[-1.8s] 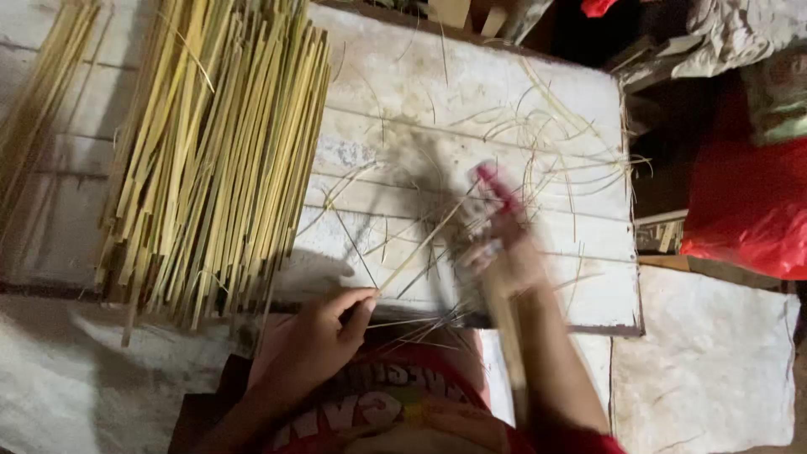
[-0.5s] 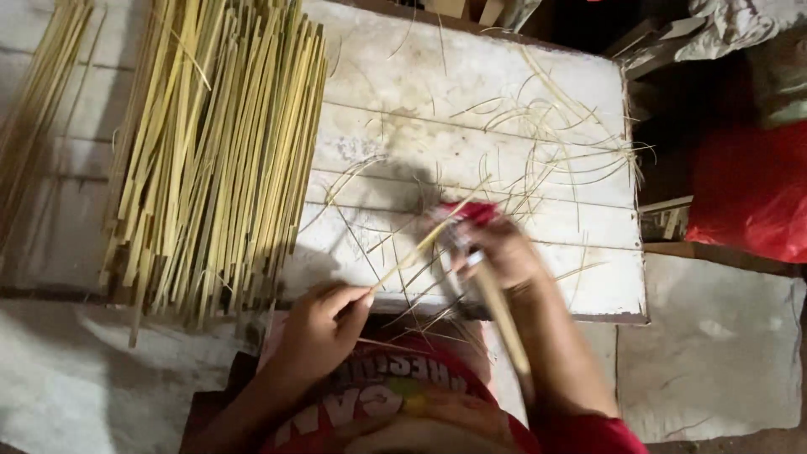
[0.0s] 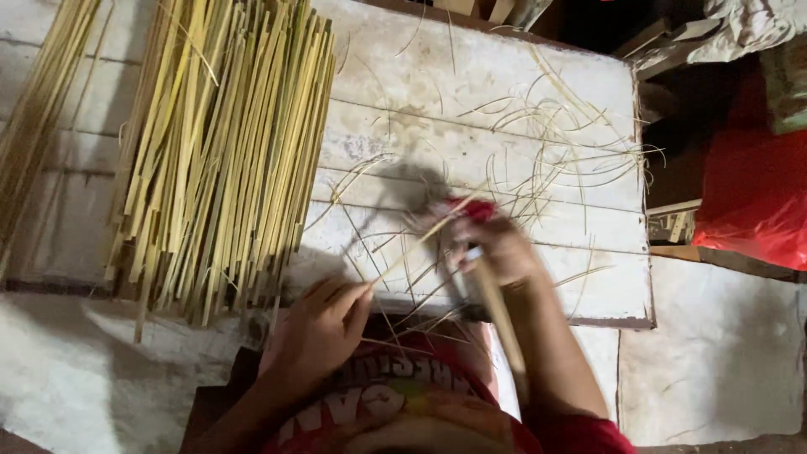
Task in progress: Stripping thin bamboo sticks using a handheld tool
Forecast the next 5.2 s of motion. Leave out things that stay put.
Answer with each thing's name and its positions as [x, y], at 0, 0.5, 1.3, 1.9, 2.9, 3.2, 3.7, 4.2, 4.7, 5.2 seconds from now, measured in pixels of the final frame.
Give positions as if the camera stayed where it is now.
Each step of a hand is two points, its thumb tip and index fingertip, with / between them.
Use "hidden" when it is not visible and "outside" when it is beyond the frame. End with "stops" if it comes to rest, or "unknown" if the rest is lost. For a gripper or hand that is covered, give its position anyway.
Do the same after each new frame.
wooden-handled knife: [496, 303] [508, 296] [465, 325] [452, 338] [522, 320] [489, 320] [509, 317] [518, 304] [453, 345] [469, 330]
thin bamboo stick: [414, 246] [413, 245] [393, 260] [395, 274] [316, 174] [345, 238] [424, 248] [420, 252] [416, 265] [417, 261]
left hand: [368, 293]/[373, 285] [368, 291]/[368, 284] [373, 286]/[375, 275] [377, 291]/[388, 278] [334, 192]/[346, 187] [351, 238]/[369, 224] [378, 295]/[382, 263] [374, 295]/[377, 293] [383, 301]/[381, 298] [378, 305]/[376, 309]
right hand: [454, 229]/[453, 220] [475, 215]/[453, 208] [421, 250]/[412, 253] [407, 282]/[385, 271] [518, 253]/[505, 223] [488, 225]/[441, 215] [494, 238]/[488, 241] [498, 237]/[487, 204] [413, 288]/[399, 287] [428, 259]/[413, 247]

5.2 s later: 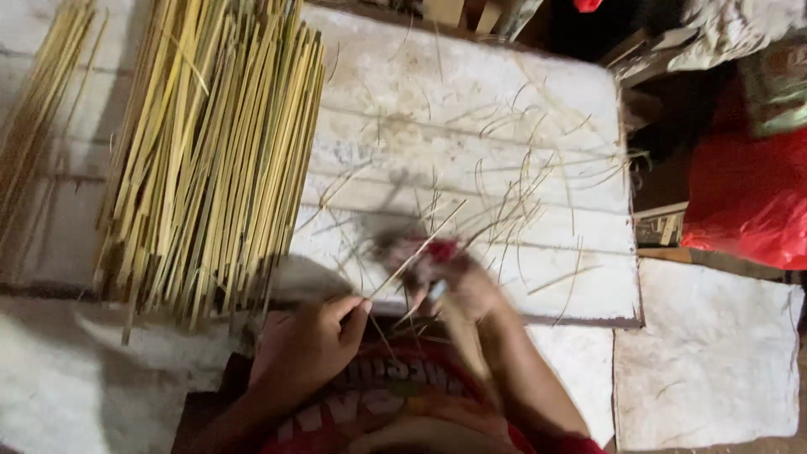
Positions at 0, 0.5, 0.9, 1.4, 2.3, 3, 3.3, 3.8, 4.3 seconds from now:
wooden-handled knife: [459, 330] [499, 301] [484, 310] [497, 304] [479, 323] [458, 338] [432, 345] [455, 327] [495, 309]
thin bamboo stick: [406, 262] [403, 269] [397, 267] [400, 273] [399, 266] [386, 282] [378, 284] [375, 282] [381, 285]
left hand: [367, 306]/[366, 311] [361, 315]/[378, 292] [358, 311]/[369, 291] [358, 319]/[372, 301] [355, 312]/[370, 299] [351, 316]/[369, 295] [363, 294]/[368, 299] [369, 296]/[369, 299] [368, 297]/[378, 289]
right hand: [418, 261]/[403, 249] [469, 222]/[449, 200] [452, 234]/[429, 216] [474, 222]/[451, 208] [441, 246]/[429, 234] [419, 272]/[414, 254] [383, 289]/[376, 296] [422, 256]/[406, 248] [484, 233]/[476, 198]

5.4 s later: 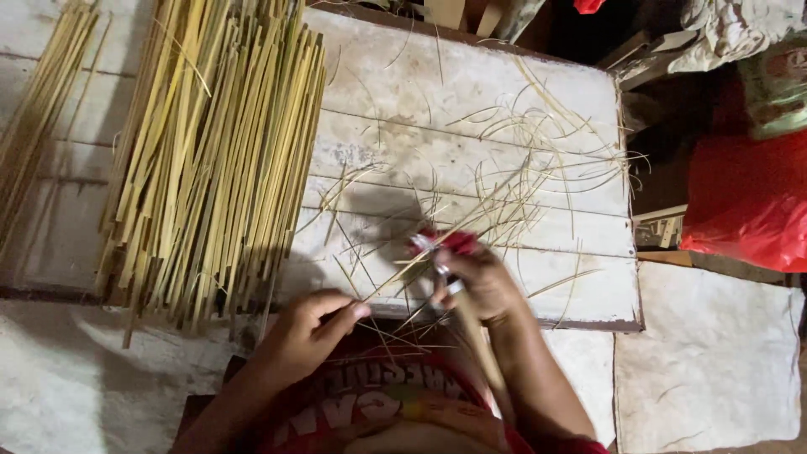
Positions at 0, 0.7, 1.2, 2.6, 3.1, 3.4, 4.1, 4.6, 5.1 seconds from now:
wooden-handled knife: [473, 328] [491, 315] [433, 334] [442, 329] [490, 301] [479, 302] [442, 346] [452, 333] [433, 332]
thin bamboo stick: [435, 243] [433, 242] [417, 213] [422, 225] [388, 257] [378, 271] [380, 285] [391, 277] [396, 244]
left hand: [365, 310]/[364, 328] [359, 306]/[359, 316] [357, 281]/[360, 281] [353, 289]/[358, 288] [349, 298]/[348, 281] [362, 292]/[365, 291] [372, 297]/[367, 315] [356, 315]/[358, 314] [338, 300]/[346, 294]
right hand: [440, 258]/[439, 263] [460, 236]/[449, 227] [396, 277]/[383, 256] [398, 275]/[379, 256] [460, 228]/[449, 202] [454, 226]/[437, 202] [401, 292]/[381, 268] [417, 271]/[398, 241] [388, 278]/[375, 255]

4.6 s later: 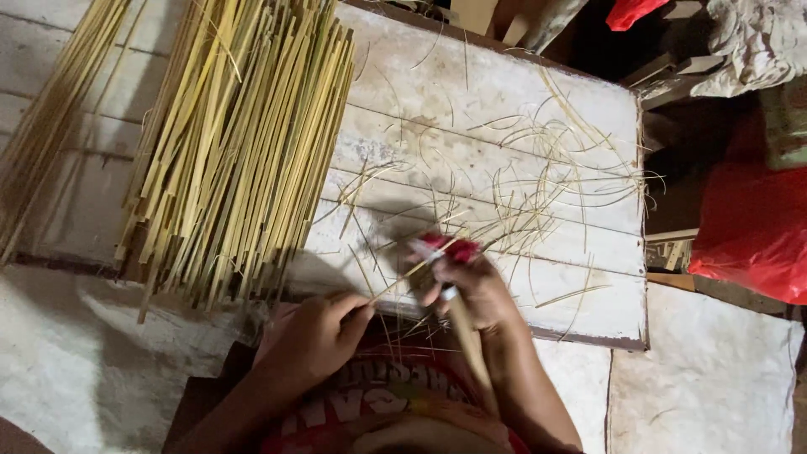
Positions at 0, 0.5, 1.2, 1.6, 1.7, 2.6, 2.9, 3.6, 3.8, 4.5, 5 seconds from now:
wooden-handled knife: [465, 335] [445, 333] [492, 278] [471, 286] [473, 289] [488, 319] [503, 327] [593, 341] [602, 348] [576, 336] [518, 328]
thin bamboo stick: [406, 275] [415, 243] [90, 158] [77, 128] [87, 95] stops
thin bamboo stick: hidden hidden hidden hidden hidden hidden [309, 164] [398, 274] [404, 269] [371, 168] [471, 254]
loose bamboo shavings: [502, 227] [502, 227] [502, 227] [502, 227] [502, 227] [502, 227] [502, 227] [502, 227] [502, 227] [433, 167] [386, 105]
left hand: [371, 309]/[371, 309] [355, 293]/[363, 287] [57, 221]/[63, 208] [52, 174]/[22, 172] [65, 151]/outside [334, 221]/[324, 215] [334, 206]/[316, 194] [310, 274]/[328, 267] [329, 251]/[338, 252] [304, 209]/[310, 216] [402, 309]/[398, 285]
right hand: [435, 270]/[416, 240] [405, 275]/[391, 252] [481, 199]/[462, 186] [449, 209]/[440, 199] [451, 214]/[442, 205] [472, 248]/[466, 232] [491, 257]/[485, 239] [623, 273]/[614, 243] [638, 283]/[629, 253] [598, 273]/[601, 257] [510, 244]/[492, 232]

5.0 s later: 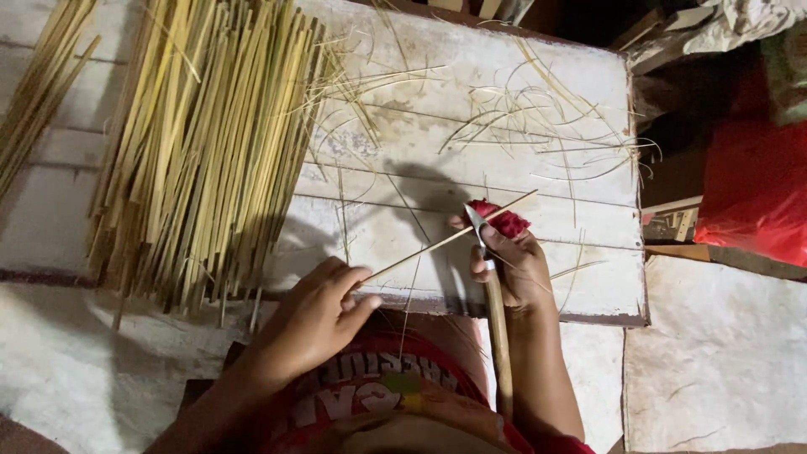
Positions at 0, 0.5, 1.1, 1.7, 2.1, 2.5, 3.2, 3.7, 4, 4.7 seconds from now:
wooden-handled knife: [497, 313] [529, 273] [540, 257] [537, 231] [478, 284] [425, 318] [433, 303] [428, 312] [525, 265] [481, 272]
thin bamboo stick: [444, 241] [418, 235] [426, 203] [419, 198] [414, 211] [419, 201] [419, 206] [420, 205] [410, 222] [404, 196]
left hand: [376, 301]/[372, 278] [348, 293]/[353, 285] [364, 263]/[369, 258] [361, 260]/[366, 255] [354, 270]/[366, 262] [359, 260]/[365, 255] [358, 260]/[359, 255] [358, 257]/[361, 251] [347, 271]/[345, 262] [339, 261]/[341, 255]
right hand: [484, 227]/[466, 217] [517, 180]/[491, 170] [532, 166]/[526, 155] [526, 131]/[514, 120] [439, 206]/[428, 195] [378, 261]/[363, 243] [387, 242]/[374, 231] [384, 255]/[367, 252] [516, 180]/[510, 163] [451, 196]/[441, 157]

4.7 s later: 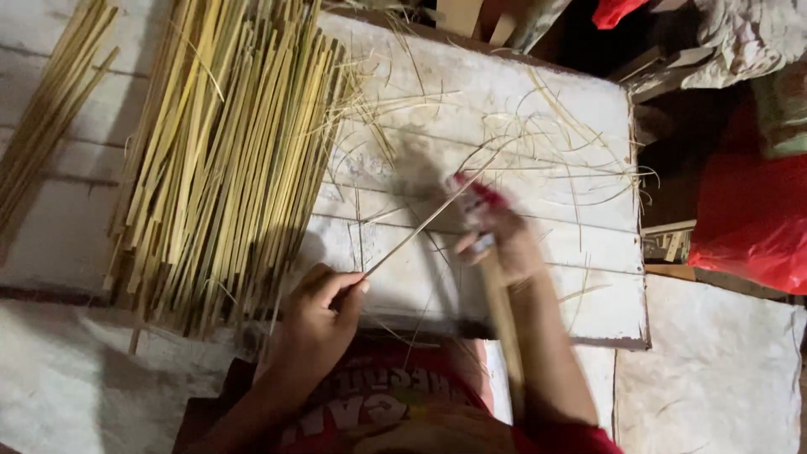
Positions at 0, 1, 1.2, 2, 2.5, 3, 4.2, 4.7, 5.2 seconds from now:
wooden-handled knife: [498, 296] [491, 306] [471, 315] [459, 330] [456, 345] [497, 333] [607, 343] [600, 340] [611, 322]
thin bamboo stick: [426, 222] [421, 241] [401, 249] [395, 268] [396, 280] [412, 283] [538, 222] [513, 235] [523, 223]
loose bamboo shavings: [369, 111] [369, 111] [369, 111] [369, 111] [369, 111] [369, 111] [369, 111] [394, 58] [398, 13]
left hand: [362, 286]/[363, 279] [362, 287]/[361, 288] [360, 285]/[361, 283] [372, 294]/[380, 274] [382, 297]/[382, 289] [396, 296]/[401, 289] [430, 311]/[398, 238] [457, 104]/[431, 63] [544, 202]/[561, 171]
right hand: [469, 222]/[459, 183] [459, 237]/[447, 191] [434, 249]/[414, 228] [419, 263]/[403, 239] [420, 278]/[400, 255] [476, 254]/[467, 231] [645, 272]/[629, 246] [629, 276]/[610, 257] [644, 263]/[626, 241]

